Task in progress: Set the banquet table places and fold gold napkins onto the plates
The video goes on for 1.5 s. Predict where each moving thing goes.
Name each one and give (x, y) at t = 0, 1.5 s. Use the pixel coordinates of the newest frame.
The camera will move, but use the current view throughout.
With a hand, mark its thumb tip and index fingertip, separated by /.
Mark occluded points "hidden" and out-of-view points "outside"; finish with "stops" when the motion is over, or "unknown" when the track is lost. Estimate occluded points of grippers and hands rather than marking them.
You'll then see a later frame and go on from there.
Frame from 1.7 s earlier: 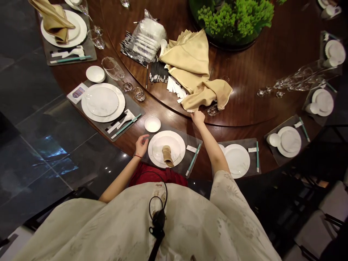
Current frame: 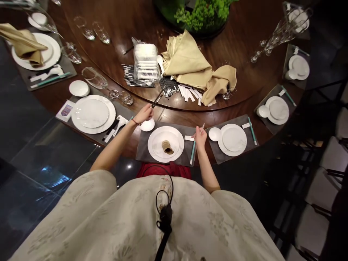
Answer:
pair of black chopsticks: (158, 98) (189, 153)
small white paper packet: (203, 127) (194, 166)
left hand: (154, 107)/(153, 110) (188, 164)/(185, 166)
right hand: (197, 126)/(197, 132) (191, 164)/(189, 156)

